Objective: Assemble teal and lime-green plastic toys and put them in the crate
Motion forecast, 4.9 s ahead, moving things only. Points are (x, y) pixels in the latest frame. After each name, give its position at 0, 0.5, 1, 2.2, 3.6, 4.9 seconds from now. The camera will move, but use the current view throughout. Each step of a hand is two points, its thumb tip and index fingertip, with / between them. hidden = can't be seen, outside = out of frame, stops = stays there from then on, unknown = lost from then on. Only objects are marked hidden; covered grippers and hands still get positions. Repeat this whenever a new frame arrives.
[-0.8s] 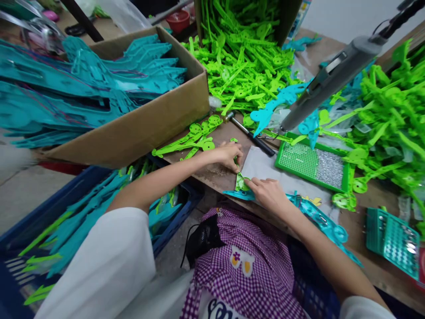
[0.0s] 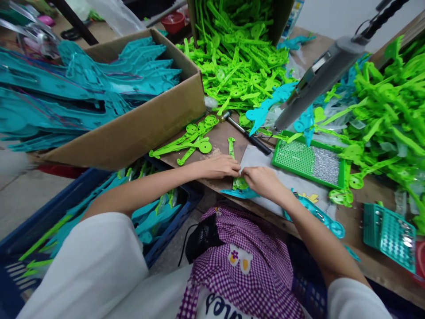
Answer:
left hand: (231, 174)/(239, 181) (239, 180)/(234, 180) (241, 178)/(236, 179) (242, 179)/(257, 183) (238, 180)/(257, 186) (243, 178)/(252, 175)
right hand: (247, 176)/(244, 178) (245, 191)/(244, 190) (253, 185)/(254, 185) (262, 187)/(263, 190) (261, 185)/(264, 191) (274, 189)/(277, 193)

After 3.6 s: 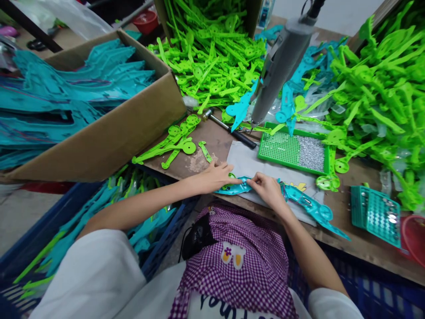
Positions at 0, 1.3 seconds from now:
left hand: (225, 177)/(244, 182) (228, 176)/(238, 171)
right hand: (248, 180)/(252, 185) (261, 183)/(265, 186)

